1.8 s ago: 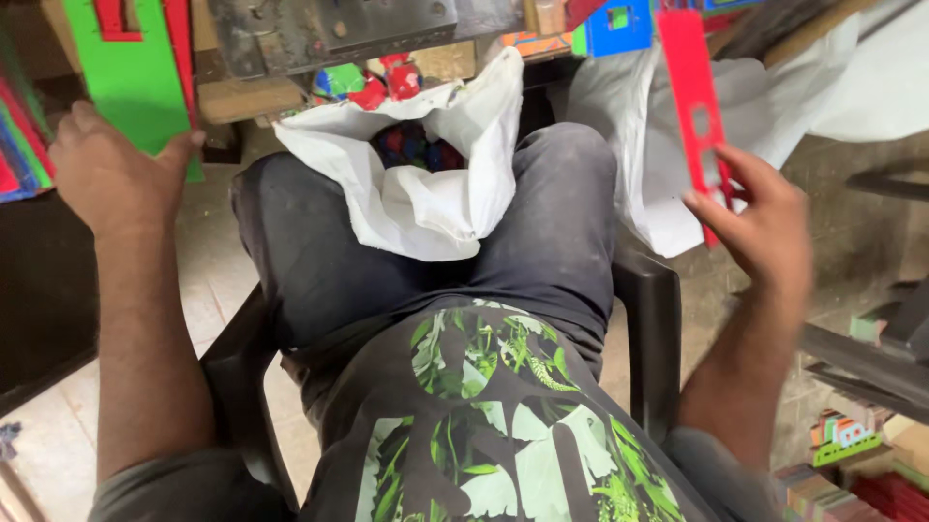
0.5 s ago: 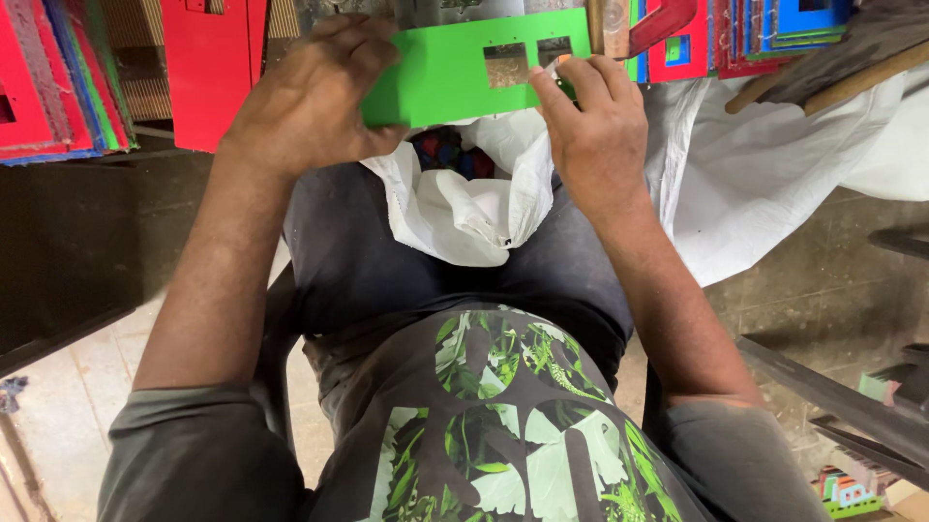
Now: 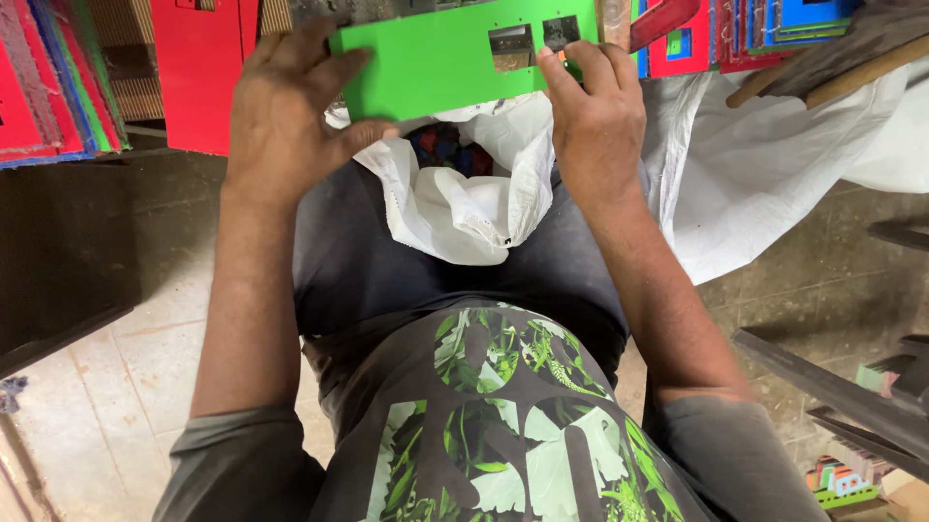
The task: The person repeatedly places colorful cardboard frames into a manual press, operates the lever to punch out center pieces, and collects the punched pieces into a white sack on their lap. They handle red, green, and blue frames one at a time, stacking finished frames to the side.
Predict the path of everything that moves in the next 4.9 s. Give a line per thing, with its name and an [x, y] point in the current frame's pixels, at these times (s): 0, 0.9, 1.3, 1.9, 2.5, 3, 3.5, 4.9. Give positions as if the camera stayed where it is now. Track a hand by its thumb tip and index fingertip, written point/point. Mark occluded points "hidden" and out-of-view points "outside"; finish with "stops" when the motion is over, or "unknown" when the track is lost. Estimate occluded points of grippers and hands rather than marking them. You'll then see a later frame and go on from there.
green panel with window cutouts: [462, 58] [445, 16] [450, 10] [459, 2] outside [469, 8] [452, 9] [661, 27]
red panel with window cutouts: [200, 70] [200, 70] [200, 70] [200, 70] [200, 70] [200, 70] [200, 70] [175, 77]
left hand: [390, 131]/[357, 53] [380, 55]/[349, 0] [385, 37]/outside [384, 40]/outside [384, 35]/outside [379, 42]/outside [384, 38]/outside [206, 184]/[156, 163]
right hand: [554, 86]/[545, 51] [573, 49]/[559, 16] [571, 38]/outside [639, 74]/[669, 68] [628, 53]/[653, 52] [697, 14]/[704, 24] unknown

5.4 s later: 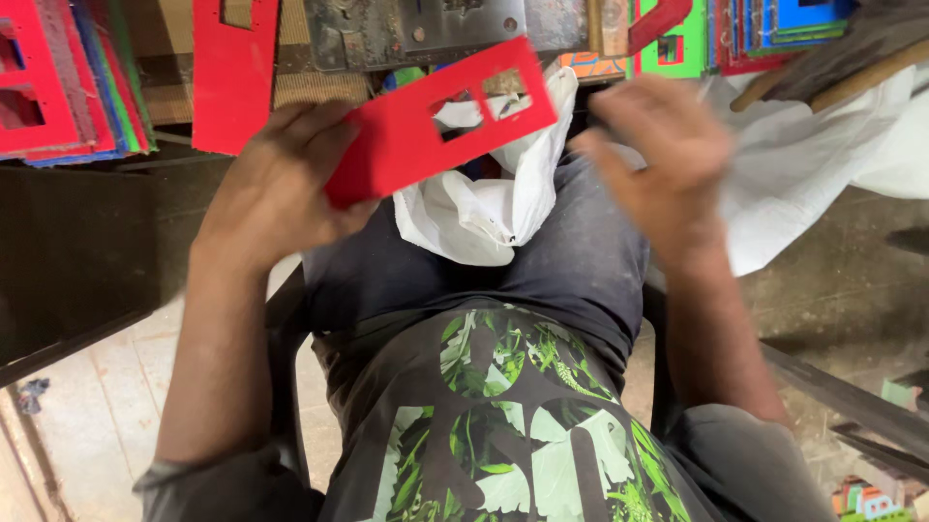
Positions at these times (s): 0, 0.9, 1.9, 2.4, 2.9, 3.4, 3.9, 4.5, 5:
red panel with window cutouts: [433, 123] [475, 42] [462, 4] [483, 12] [465, 19] [467, 14] [450, 11] [459, 13] [698, 165]
red panel with window cutouts: [234, 70] [234, 70] [234, 70] [234, 70] [234, 70] [234, 70] [234, 70] [234, 70] [234, 51]
left hand: [362, 196]/[347, 122] [396, 114]/[383, 41] [388, 44]/outside [388, 44]/outside [383, 49]/outside [381, 52]/outside [380, 47]/outside [395, 49]/outside [265, 141]/[181, 90]
right hand: [595, 127]/[621, 101] [556, 89]/[558, 55] [565, 26]/outside [509, 190]/[512, 172] [578, 172]/[586, 156] [554, 61]/[565, 5] [561, 31]/[569, 12] [571, 31]/[591, 7] [706, 251]/[726, 227]

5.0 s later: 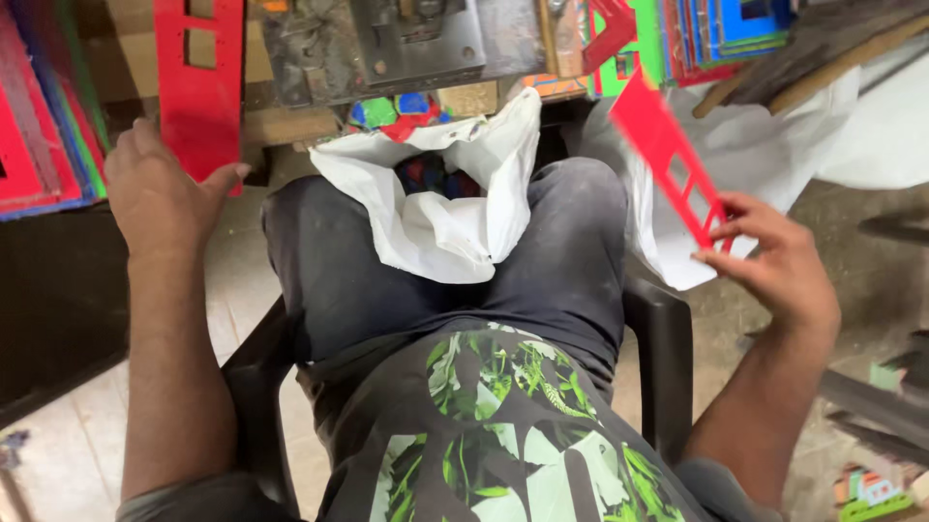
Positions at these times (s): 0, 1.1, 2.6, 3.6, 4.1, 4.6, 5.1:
red panel with window cutouts: [671, 157] [638, 42] stops
red panel with window cutouts: [200, 80] [431, 120] [435, 47] [428, 21] [421, 17] [420, 21] [419, 27]
left hand: [240, 166]/[150, 124] [353, 198]/[336, 135] [357, 104]/[329, 63] [338, 59]/[319, 20] stops
right hand: [686, 240]/[704, 215] [503, 171]/[513, 129] [521, 78]/[506, 53] [621, 107]/[616, 113] [638, 52]/[621, 61] [634, 54]/[620, 66] [521, 62]/[518, 11]

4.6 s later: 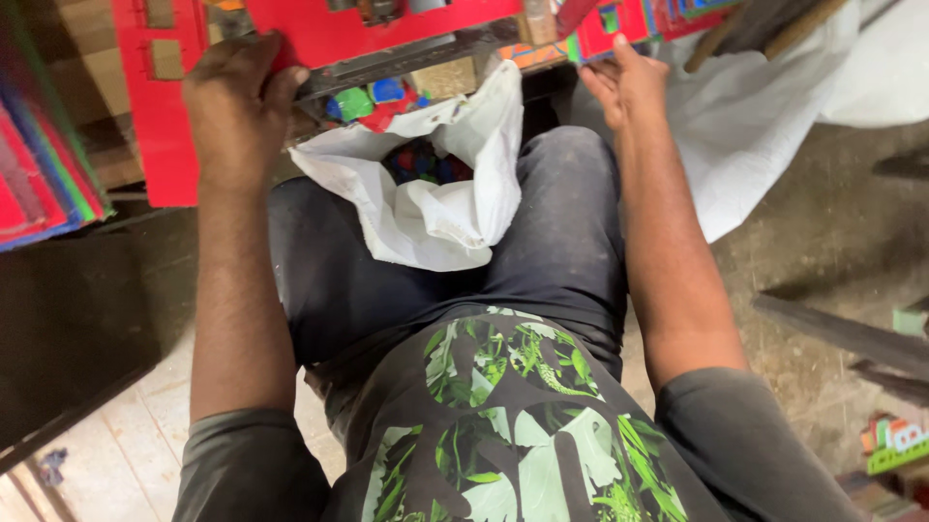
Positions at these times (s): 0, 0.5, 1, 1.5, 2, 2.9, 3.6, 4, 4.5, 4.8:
red panel with window cutouts: [385, 26] [381, 35] [387, 25] [565, 157] [607, 32] stops
red panel with window cutouts: [160, 101] [160, 101] [160, 101] [171, 110] [167, 102] [411, 106] [406, 86] [406, 76] [390, 35] [410, 26]
left hand: [301, 76]/[274, 38] [302, 79]/[271, 39] [307, 75]/[275, 41] [230, 179]/[162, 141] [211, 186]/[151, 177] [346, 171]/[325, 108] [339, 157]/[290, 85] [342, 156]/[295, 83] [321, 85]/[287, 20] [316, 83]/[284, 19]
right hand: [618, 34]/[605, 48] [489, 59]/[479, 9] [495, 39]/outside [637, 248]/[648, 217] [589, 67]/[628, 44] [470, 139]/[463, 111] [484, 119]/[472, 93] [479, 107]/[473, 81] [490, 41]/[466, 20] [508, 75]/[499, 58]

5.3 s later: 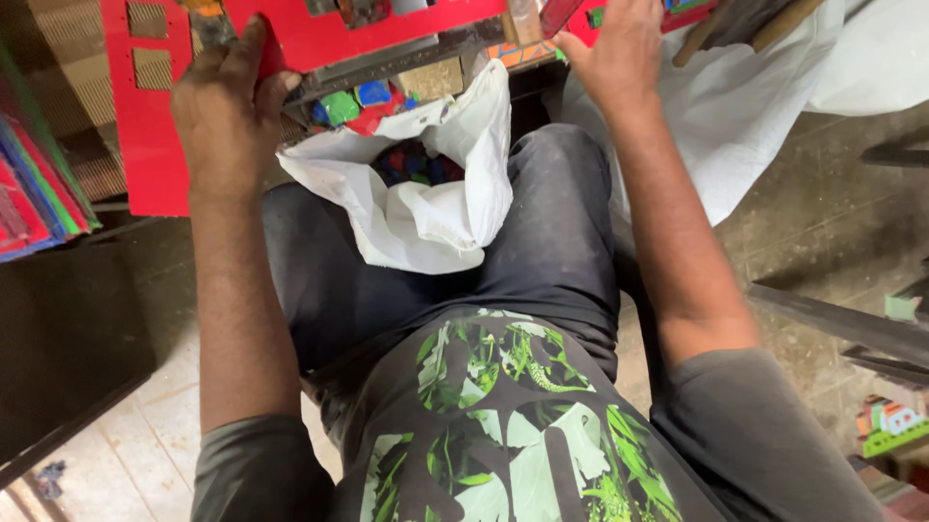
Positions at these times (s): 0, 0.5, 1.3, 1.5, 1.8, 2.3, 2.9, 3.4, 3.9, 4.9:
red panel with window cutouts: [370, 29] [367, 26] [378, 35] [359, 42] [355, 38] [550, 177] [597, 19] [568, 24] stops
red panel with window cutouts: [148, 104] [148, 104] [148, 104] [148, 104] [148, 104] [176, 117] [167, 146] [287, 190] [400, 92] [384, 70]
left hand: [297, 85]/[255, 25] [299, 88]/[256, 24] [295, 89]/[252, 28] [295, 84]/[253, 28] [295, 81]/[253, 28] [252, 183]/[185, 149] [212, 240]/[127, 211] [251, 303]/[184, 240] [327, 159]/[301, 112] [315, 148]/[285, 101]
right hand: [563, 43]/outside [552, 32]/outside [518, 57]/[517, 35] [489, 49]/[469, 10] [484, 27]/[483, 10] [632, 249]/[631, 219] [573, 44]/[610, 22] [571, 81]/[585, 61] [462, 117]/[447, 89] [463, 101]/[446, 69]

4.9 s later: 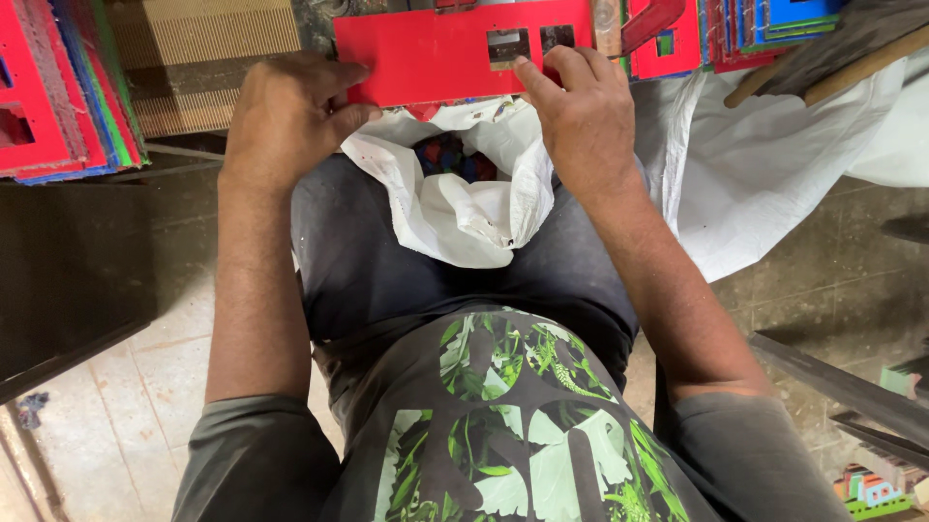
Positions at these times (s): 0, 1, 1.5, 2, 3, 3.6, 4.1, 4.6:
red panel with window cutouts: [462, 52] [470, 18] [462, 5] [464, 5] [448, 19] [598, 173] [676, 41] [660, 34]
left hand: [379, 116]/[361, 64] [370, 53]/[357, 10] [373, 54]/[359, 2] [372, 50]/[355, 1] [375, 23]/[353, 11] [462, 225]/[469, 174] [194, 205]/[153, 174] outside/[35, 190]
right hand: [530, 96]/[523, 61] [696, 23]/[706, 17] unknown

